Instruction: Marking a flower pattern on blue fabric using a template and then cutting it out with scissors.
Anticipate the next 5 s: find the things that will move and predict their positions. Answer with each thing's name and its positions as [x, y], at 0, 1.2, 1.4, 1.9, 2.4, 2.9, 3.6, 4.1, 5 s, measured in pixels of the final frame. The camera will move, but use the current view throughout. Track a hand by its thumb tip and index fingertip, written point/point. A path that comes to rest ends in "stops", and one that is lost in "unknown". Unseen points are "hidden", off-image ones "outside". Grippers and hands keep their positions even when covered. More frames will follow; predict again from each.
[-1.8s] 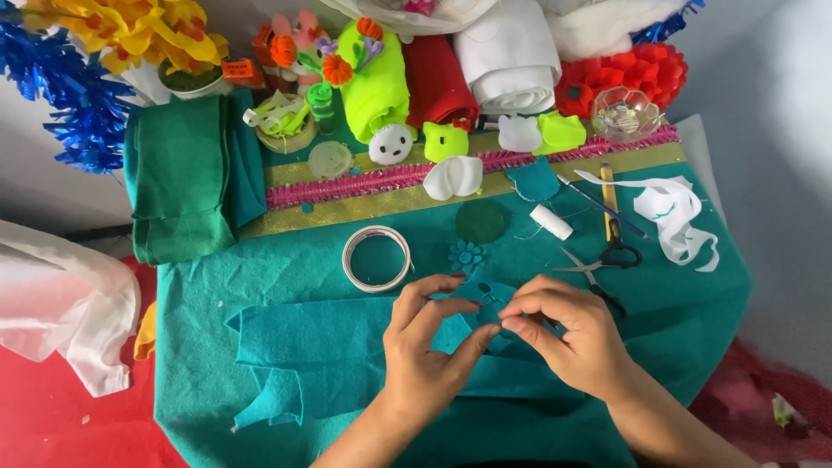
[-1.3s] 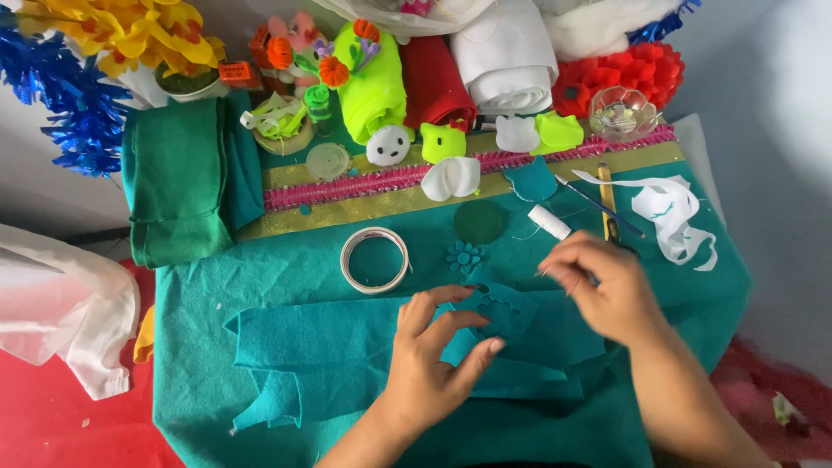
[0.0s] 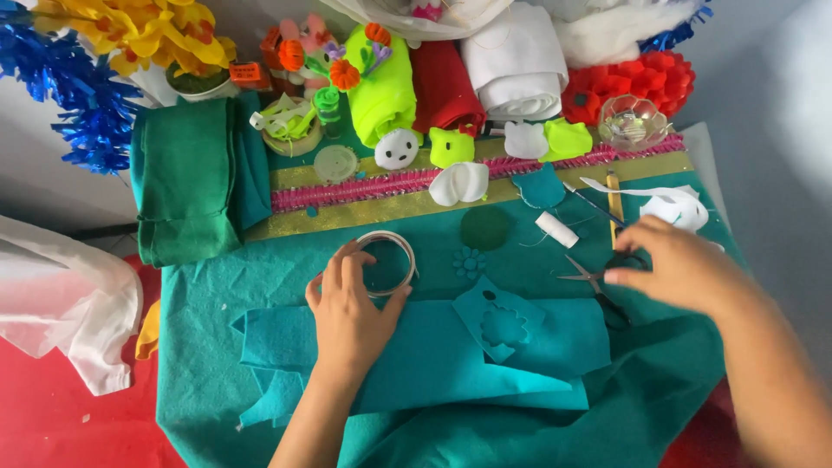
roll of white double-sided tape: [383, 264] [464, 335] [471, 343] [481, 345] [485, 372] [470, 403] [480, 409] [487, 406] [490, 408]
black-handled scissors: [597, 278] [534, 314] [516, 304] [574, 266] [570, 289] [591, 365] [591, 384] [597, 380] [591, 373]
left hand: [404, 290]/[373, 266] [472, 317]/[471, 291] [481, 333]/[483, 295] [472, 360]/[474, 306] [478, 392]/[513, 334] [463, 417]/[486, 339] [502, 432]/[520, 356] [508, 432]/[524, 352] [511, 429]/[525, 353]
right hand: [609, 271]/[617, 247] [496, 338]/[512, 298] [483, 320]/[500, 294] [525, 298]/[540, 276] [550, 334]/[548, 295] [592, 434]/[577, 382] [612, 447]/[565, 392] [608, 439]/[569, 391] [575, 428]/[597, 402]

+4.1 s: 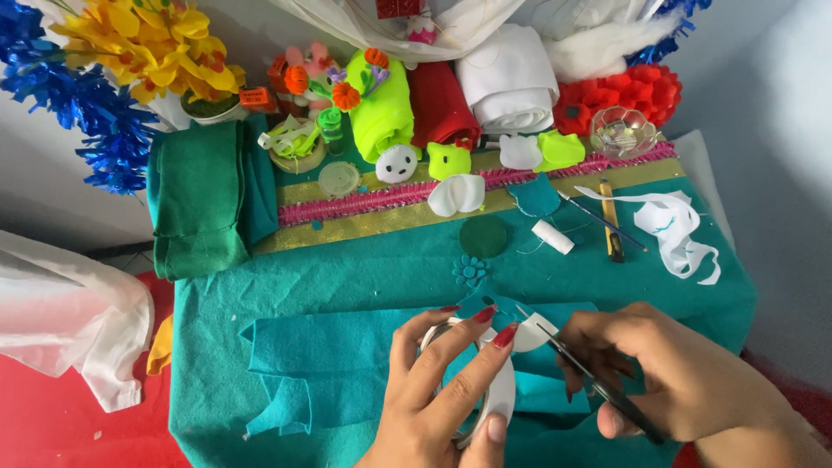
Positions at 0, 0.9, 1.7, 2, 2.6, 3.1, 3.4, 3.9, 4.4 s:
roll of white double-sided tape: [469, 381] [471, 383] [470, 383] [470, 383] [472, 387] [474, 387] [469, 383] [453, 386] [448, 383]
black-handled scissors: [578, 365] [577, 363] [575, 363] [575, 363] [579, 364] [574, 371] [571, 379] [616, 382] [608, 381]
left hand: [496, 413]/[512, 343] [498, 411]/[513, 344] [499, 411]/[511, 341] [498, 409]/[512, 342] [499, 417]/[515, 345] [504, 414]/[521, 349] [501, 412]/[514, 347] [483, 414]/[520, 369] [481, 406]/[514, 367]
right hand: [592, 422]/[561, 384] [568, 419]/[588, 394] [572, 398]/[582, 394] [571, 400]/[583, 394] [581, 429]/[576, 388] [571, 424]/[537, 327] [568, 442]/[531, 328] [665, 451]/[663, 379] [663, 446]/[663, 379]

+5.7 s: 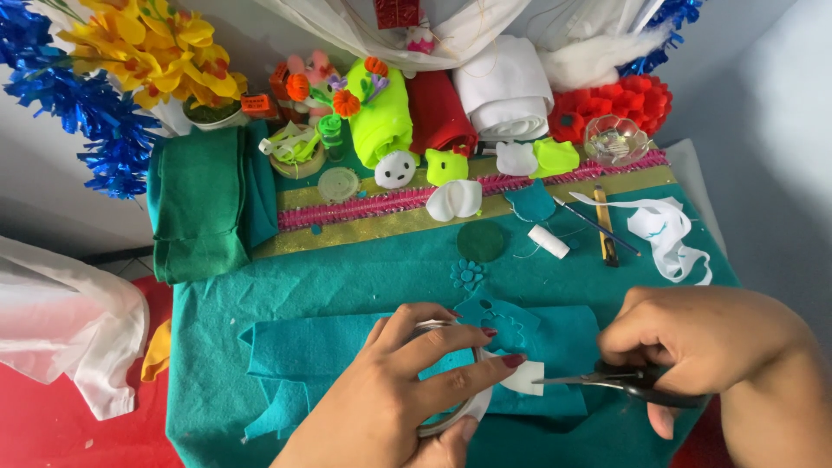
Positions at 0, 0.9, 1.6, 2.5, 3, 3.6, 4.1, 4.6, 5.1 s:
roll of white double-sided tape: [451, 378] [431, 370] [452, 361] [359, 252] [343, 241] [340, 250] stops
black-handled scissors: [601, 380] [559, 302] [539, 287] stops
small snippet of white tape: hidden [517, 344] [529, 347] [547, 306] [549, 302] [516, 321] [507, 330] [501, 331] [515, 297]
left hand: [484, 402]/[517, 366] [455, 394]/[488, 347] [475, 389]/[499, 341] [395, 274]/[376, 227] [383, 249]/[368, 240] [506, 342]/[508, 321] [498, 332]/[501, 333] [490, 323]/[475, 307] [477, 310]/[462, 295]
right hand: [646, 442]/[660, 382] [588, 326]/[568, 281] [534, 346]/[516, 355] [550, 305]/[546, 302] [556, 299]/[549, 296] [519, 324]/[521, 302] [530, 336]/[516, 321] [508, 334]/[503, 332] [522, 297]/[520, 308]

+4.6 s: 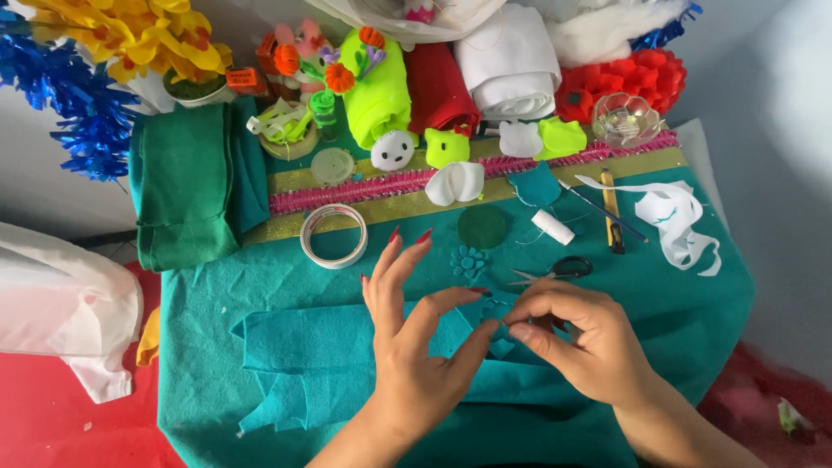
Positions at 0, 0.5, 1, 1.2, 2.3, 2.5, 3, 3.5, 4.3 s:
small snippet of white tape: [504, 324] [520, 287] [489, 259] [490, 256] [571, 293] [574, 288] [575, 286] [538, 336] [523, 328]
tiny teal felt piece: hidden hidden hidden hidden hidden hidden [480, 265] [533, 323] [522, 326]
left hand: [494, 317]/[478, 301] [480, 303]/[464, 286] [463, 272]/[442, 263] [462, 273]/[453, 252] [468, 277]/[466, 273] [479, 290]/[487, 286] [492, 283]/[491, 286] [523, 331]/[529, 337] [514, 333]/[520, 333]
right hand: [513, 327]/[507, 325] [527, 288]/[524, 299] [496, 261]/[492, 262] [497, 256]/[493, 259] [578, 294]/[568, 292] [581, 288]/[572, 291] [580, 289]/[571, 290] [549, 341]/[553, 330] [527, 330]/[531, 318]

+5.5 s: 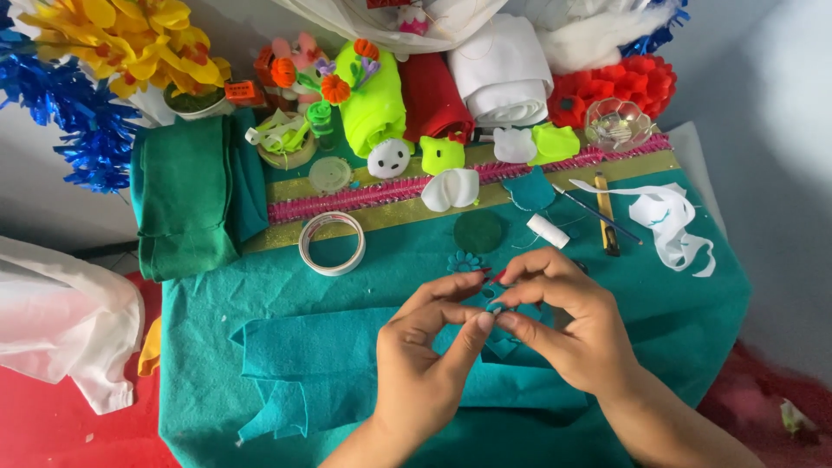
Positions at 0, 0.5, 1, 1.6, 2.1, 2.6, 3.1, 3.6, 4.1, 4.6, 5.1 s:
tiny teal felt piece: [495, 309] [512, 311] [509, 329] [497, 317] [497, 320] [500, 344] [514, 350] [513, 345] [511, 349] [515, 349] [525, 351]
left hand: [487, 316]/[493, 320] [493, 325]/[491, 299] [506, 345]/[504, 331] [490, 334]/[495, 322] [488, 337]/[489, 331] [489, 360]/[492, 354] [499, 366]/[507, 367] [493, 348]/[507, 358] [496, 356]/[500, 364] [495, 356]/[505, 361] [508, 363]/[516, 362]
right hand: [502, 317]/[502, 308] [523, 308]/[515, 313] [523, 329]/[519, 331] [508, 332]/[512, 311] [505, 339]/[512, 315] [517, 356]/[516, 339] [527, 357]/[527, 349] [524, 345]/[522, 339] [522, 353]/[519, 349] [525, 349]/[525, 349] [537, 337]/[538, 348]

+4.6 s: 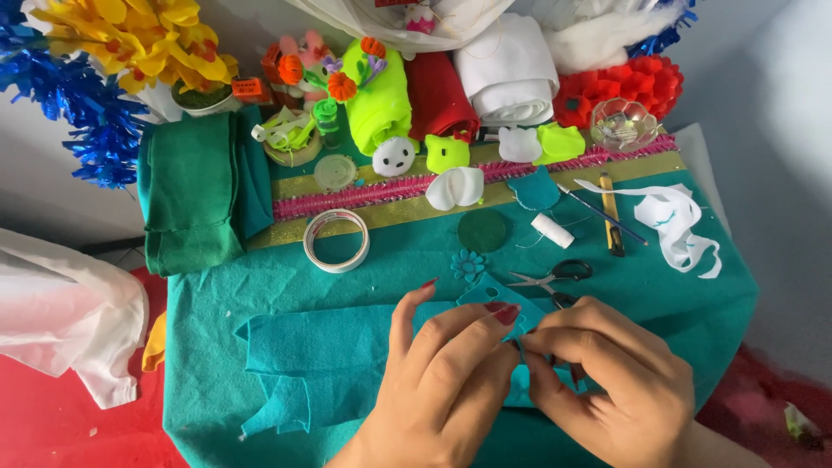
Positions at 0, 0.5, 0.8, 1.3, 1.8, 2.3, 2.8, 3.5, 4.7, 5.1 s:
tiny teal felt piece: [517, 344] [527, 346] [527, 341] [524, 339] [524, 344] [526, 350] [541, 351] [542, 341] [526, 330] [519, 337]
left hand: [498, 351]/[507, 356] [510, 358]/[518, 357] [506, 358]/[516, 354] [507, 351]/[515, 359] [512, 358]/[510, 362] [522, 351]/[492, 366] [533, 357]/[533, 365] [534, 345]/[533, 356] [512, 329]/[511, 347] [518, 349]/[522, 322]
right hand: [528, 344]/[528, 345] [539, 332]/[541, 344] [534, 340]/[536, 339] [538, 334]/[538, 342] [539, 348]/[533, 345] [545, 359]/[540, 355] [547, 360]/[553, 360] [548, 346]/[554, 346] [543, 336]/[537, 328] [533, 337]/[532, 326]

